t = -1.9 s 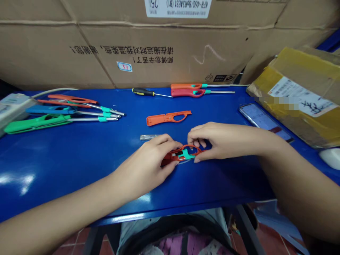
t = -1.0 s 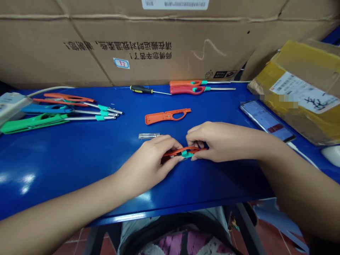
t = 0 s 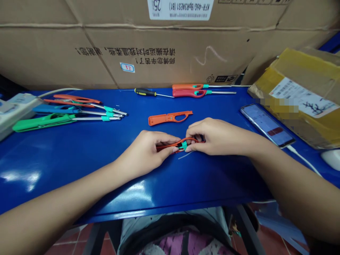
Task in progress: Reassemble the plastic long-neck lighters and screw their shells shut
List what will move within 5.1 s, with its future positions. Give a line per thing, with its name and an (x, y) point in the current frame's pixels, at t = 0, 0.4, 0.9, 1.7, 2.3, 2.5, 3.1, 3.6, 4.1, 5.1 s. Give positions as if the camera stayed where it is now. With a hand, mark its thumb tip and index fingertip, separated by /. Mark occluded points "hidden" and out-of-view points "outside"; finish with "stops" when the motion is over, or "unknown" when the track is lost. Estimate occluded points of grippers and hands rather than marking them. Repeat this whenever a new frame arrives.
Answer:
left hand: (179, 149)/(186, 144) (178, 150)/(184, 146) (174, 146)/(183, 144) (176, 151)/(184, 140) (177, 152)/(185, 140) (176, 152)/(188, 139) (178, 151)/(189, 140) (181, 156)/(181, 152) (179, 151)/(181, 151) (179, 154)/(179, 154)
right hand: (189, 149)/(196, 148) (186, 148)/(189, 147) (182, 145)/(184, 141) (208, 147)/(214, 146) (208, 153)/(216, 149) (208, 151)/(216, 148) (198, 148)/(205, 143) (196, 147)/(195, 145) (193, 147)/(193, 149) (197, 146)/(193, 151)

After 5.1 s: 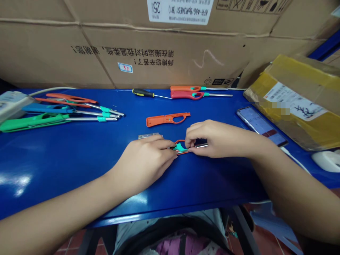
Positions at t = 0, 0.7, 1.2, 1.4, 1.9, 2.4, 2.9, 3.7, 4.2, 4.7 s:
clear lighter fuel tank: (149, 136) (149, 136) (149, 135) (151, 131) (161, 139) (165, 139) (165, 143) (164, 145) stops
left hand: (177, 156)/(177, 156) (167, 155)/(167, 143) (149, 137)/(154, 133) (152, 132)/(154, 132) (161, 143)/(162, 139) (165, 144)/(166, 141) (164, 148)/(170, 143) (164, 149)/(173, 145) (163, 150)/(174, 146) (163, 152)/(175, 147)
right hand: (195, 148)/(191, 153) (186, 148)/(180, 146) (177, 152)/(174, 146) (177, 153)/(177, 145) (179, 149)/(179, 147) (180, 148)/(178, 148) (184, 148)/(183, 151) (185, 146)/(184, 151) (185, 147)/(183, 152) (183, 148)/(185, 154)

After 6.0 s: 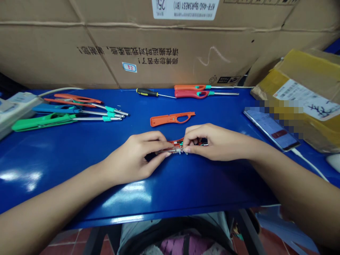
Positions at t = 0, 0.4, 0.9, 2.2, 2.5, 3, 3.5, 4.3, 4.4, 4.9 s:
left hand: (168, 153)/(179, 148) (168, 153)/(179, 147) (170, 153)/(181, 146) (165, 156)/(172, 147) (167, 154)/(173, 147) (164, 152)/(168, 146) (163, 154)/(167, 148) (171, 151)/(176, 144) (171, 153)/(179, 145) (169, 156)/(187, 149)
right hand: (188, 150)/(188, 156) (184, 147)/(187, 152) (180, 142)/(185, 150) (177, 148)/(181, 151) (178, 149)/(181, 152) (179, 149)/(182, 152) (179, 147)/(182, 146) (181, 141)/(182, 138) (185, 139)/(185, 137) (195, 146)/(195, 138)

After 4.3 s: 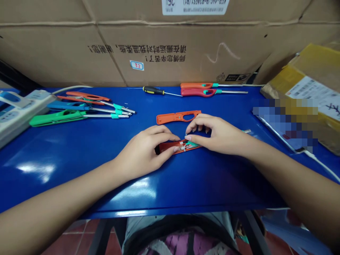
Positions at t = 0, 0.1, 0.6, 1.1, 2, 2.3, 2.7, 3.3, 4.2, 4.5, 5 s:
clear lighter fuel tank: (173, 148) (173, 148) hidden hidden hidden hidden hidden (172, 146) (167, 144) stops
left hand: (178, 148)/(182, 142) (177, 150)/(185, 143) (175, 154)/(193, 147) (173, 152)/(191, 146) (175, 149)/(187, 143) (172, 148)/(190, 142) (172, 149)/(188, 142) (175, 147)/(186, 128) (164, 127)/(166, 116) (162, 125)/(165, 120) (166, 128)/(165, 122)
right hand: (188, 139)/(188, 136) (191, 138)/(191, 135) (201, 145)/(202, 137) (202, 145)/(201, 143) (204, 141)/(209, 141) (207, 140)/(212, 142) (201, 142)/(209, 142) (185, 138)/(190, 136) (201, 115)/(197, 112) (196, 123)/(194, 122) (192, 142)/(192, 135)

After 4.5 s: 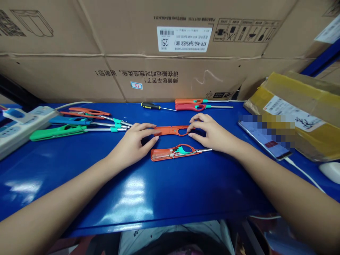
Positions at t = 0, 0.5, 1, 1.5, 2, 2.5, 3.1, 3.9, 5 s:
orange lighter shell half: (172, 130) (172, 133) (174, 133) (174, 133) (174, 133) (174, 133) (176, 134) (170, 136) (179, 147)
left hand: (158, 138)/(161, 133) (163, 140)/(162, 135) (171, 158)/(175, 150) (172, 156)/(178, 148) (171, 152)/(175, 145) (166, 152)/(172, 146) (164, 152)/(173, 147) (157, 132)/(158, 135) (169, 160)/(173, 146)
right hand: (190, 135)/(188, 134) (186, 152)/(186, 146) (185, 158)/(183, 149) (186, 154)/(185, 152) (183, 153)/(179, 144) (184, 148)/(182, 140) (190, 133)/(189, 127) (190, 125)/(191, 130) (195, 154)/(188, 140)

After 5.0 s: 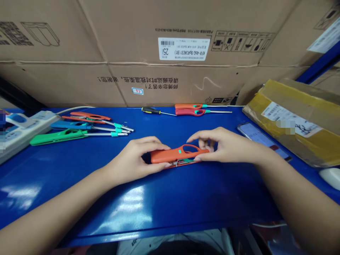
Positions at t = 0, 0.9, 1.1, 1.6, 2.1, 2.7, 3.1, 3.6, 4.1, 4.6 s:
orange long-neck lighter body with teal trigger: (185, 161) (186, 158) (186, 158) (184, 155) (182, 148) (181, 145) (180, 147) (182, 152) (187, 147) (187, 145)
orange lighter shell half: (179, 153) (178, 160) (179, 160) (178, 156) (174, 150) (174, 145) (173, 147) (173, 153) (178, 148) (175, 144)
left hand: (169, 166)/(173, 152) (169, 169)/(172, 161) (171, 169)/(173, 161) (167, 166)/(169, 157) (167, 159)/(168, 149) (165, 154)/(169, 147) (166, 154)/(170, 150) (171, 161)/(175, 154) (171, 158)/(173, 149) (167, 139)/(169, 139)
right hand: (195, 160)/(188, 146) (198, 163)/(200, 157) (201, 163)/(204, 158) (201, 157)/(202, 156) (196, 150)/(195, 149) (194, 147)/(193, 143) (190, 148)/(193, 147) (185, 155)/(184, 150) (188, 150)/(189, 150) (185, 153)/(179, 137)

